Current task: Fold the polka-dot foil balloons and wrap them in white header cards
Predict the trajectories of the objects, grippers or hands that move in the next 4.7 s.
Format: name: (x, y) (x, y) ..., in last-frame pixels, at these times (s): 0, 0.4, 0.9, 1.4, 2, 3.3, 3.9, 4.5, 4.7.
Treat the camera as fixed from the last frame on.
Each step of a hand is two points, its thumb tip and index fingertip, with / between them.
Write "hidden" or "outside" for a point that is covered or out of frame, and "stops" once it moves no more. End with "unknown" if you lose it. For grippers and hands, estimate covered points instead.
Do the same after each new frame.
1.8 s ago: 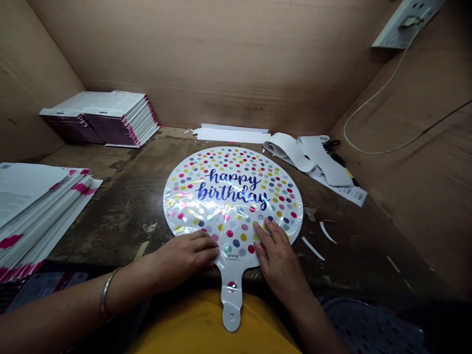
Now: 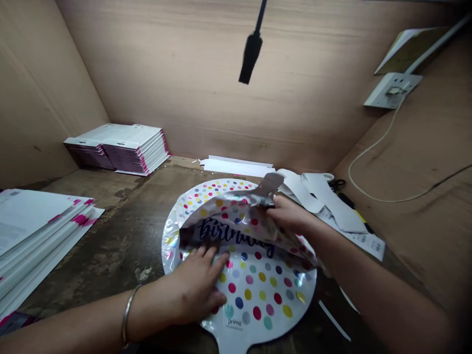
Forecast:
polka-dot happy birthday foil balloon: (240, 211) (291, 155) (308, 136) (238, 254) (237, 256) (237, 241) (234, 208) stops
left hand: (224, 296)/(232, 255) (219, 268)/(224, 240) (216, 244)/(211, 208) (185, 253)/(194, 251) (167, 252)/(181, 250) (169, 246)/(177, 249) (184, 209)/(179, 213) (185, 211)/(180, 215) (185, 210)/(181, 209)
right hand: (267, 208)/(262, 213) (350, 102)/(350, 134) (334, 140)/(345, 147) (283, 323)/(256, 287) (305, 327)/(282, 277) (293, 282)/(279, 258) (282, 217)/(287, 229) (288, 224)/(292, 233) (286, 224)/(290, 234)

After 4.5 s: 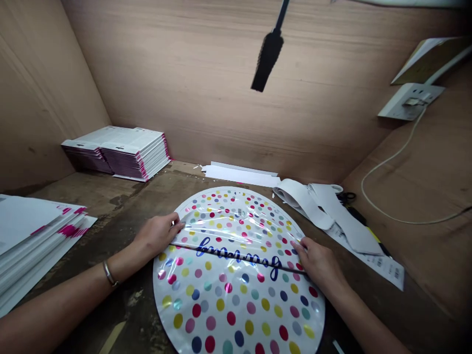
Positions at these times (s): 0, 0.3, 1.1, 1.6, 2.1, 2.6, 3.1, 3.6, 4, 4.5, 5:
polka-dot happy birthday foil balloon: (237, 226) (236, 225) (230, 226) (237, 231) (234, 225) (237, 223) (250, 280) (225, 311) (221, 282) (222, 236) (222, 241)
left hand: (182, 223)/(177, 227) (183, 221)/(179, 220) (243, 291)/(250, 261) (176, 254)/(179, 229) (233, 263)/(237, 246) (233, 258)/(236, 248) (215, 268)/(228, 262) (185, 288)/(202, 280) (184, 258)/(188, 260) (184, 250)/(187, 246) (180, 259)/(186, 253)
right hand: (295, 241)/(299, 251) (292, 241)/(297, 252) (289, 279)/(288, 252) (269, 284)/(263, 257) (301, 280)/(287, 269) (290, 268)/(275, 255) outside/(266, 289) (277, 317)/(259, 281) (274, 261)/(267, 267) (262, 246)/(268, 259) (263, 248)/(269, 257)

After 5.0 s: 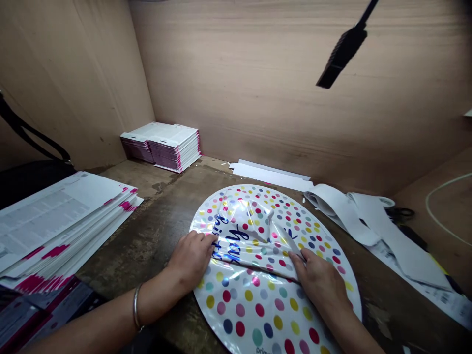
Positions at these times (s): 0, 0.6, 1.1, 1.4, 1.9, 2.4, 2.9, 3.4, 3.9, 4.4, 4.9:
polka-dot happy birthday foil balloon: (249, 236) (264, 242) (248, 236) (250, 246) (250, 237) (284, 215) (262, 279) (260, 257) (256, 254) (260, 256) (265, 259)
left hand: (211, 245)/(216, 241) (247, 250)/(247, 227) (226, 207)/(226, 197) (226, 249)/(231, 227) (238, 215)/(228, 210) (264, 196)/(263, 191) (224, 268)/(233, 272) (227, 244)/(225, 242) (226, 240)/(226, 230) (259, 263)/(262, 238) unknown
right hand: (292, 251)/(297, 262) (299, 247)/(299, 234) (260, 261)/(259, 239) (259, 261)/(259, 239) (259, 263)/(259, 240) (302, 207)/(296, 199) (304, 315)/(282, 295) (296, 271)/(299, 289) (288, 267)/(291, 276) (267, 282)/(266, 255) (275, 243)/(276, 235)

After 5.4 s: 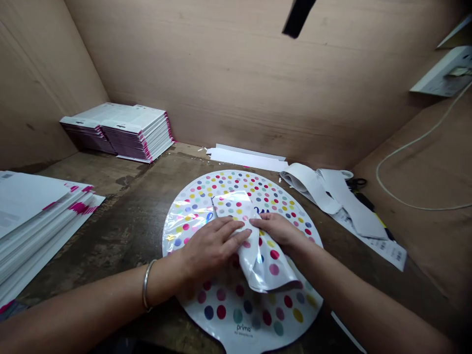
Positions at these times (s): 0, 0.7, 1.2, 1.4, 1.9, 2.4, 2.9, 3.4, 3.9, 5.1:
polka-dot happy birthday foil balloon: (249, 244) (242, 246) (238, 233) (240, 234) (242, 237) (259, 260) (236, 257) (288, 252) (337, 246) (286, 279)
white header card sleeve: (28, 199) (28, 199) (28, 199) (28, 199) (28, 199) (28, 199) (28, 199) outside (225, 289) (228, 266)
left hand: (237, 255)/(246, 235) (215, 254)/(220, 257) (218, 238)/(218, 237) (223, 244)/(233, 240) (234, 262)/(244, 237) (234, 248)/(243, 253) (219, 213)/(217, 223) outside (205, 302)/(215, 287) (216, 298)/(235, 229)
right hand: (250, 223)/(250, 230) (259, 266)/(247, 264) (255, 241)/(258, 245) (257, 240)/(254, 238) (255, 258)/(243, 228) (293, 255)/(252, 245) (242, 272)/(241, 245) unknown

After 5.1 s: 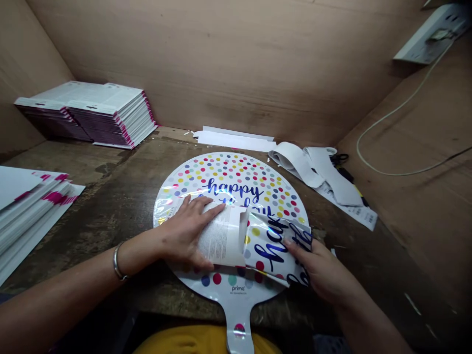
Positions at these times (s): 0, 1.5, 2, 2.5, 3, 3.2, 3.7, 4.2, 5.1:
white header card sleeve: (214, 234) (230, 229) (226, 228) (225, 229) (226, 229) (226, 230) (227, 230) (222, 231) (221, 220)
left hand: (209, 268)/(224, 206) (219, 262)/(226, 237) (213, 258)/(220, 236) (213, 259)/(219, 236) (212, 260)/(220, 237) (212, 260)/(220, 237) (212, 259)/(220, 238) (207, 256)/(217, 242) (215, 254)/(215, 258)
right hand: (282, 238)/(279, 231) (238, 249)/(235, 253) (227, 249)/(220, 251) (229, 253)/(222, 255) (231, 258)/(227, 265) (231, 245)/(225, 249) (222, 246)/(221, 252) unknown

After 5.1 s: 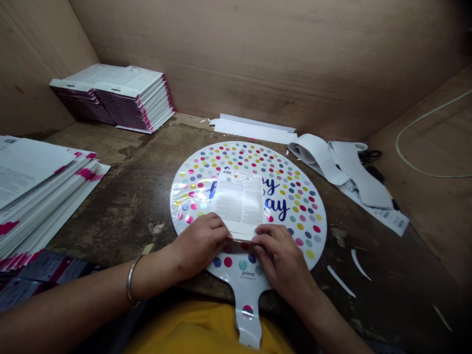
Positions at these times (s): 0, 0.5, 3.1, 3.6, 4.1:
white header card sleeve: (239, 206) (237, 202) (177, 123) stops
left hand: (230, 239)/(229, 243) (221, 229)/(223, 197) (179, 142)/(178, 137) unknown
right hand: (257, 243)/(251, 243) (247, 226)/(263, 224) unknown

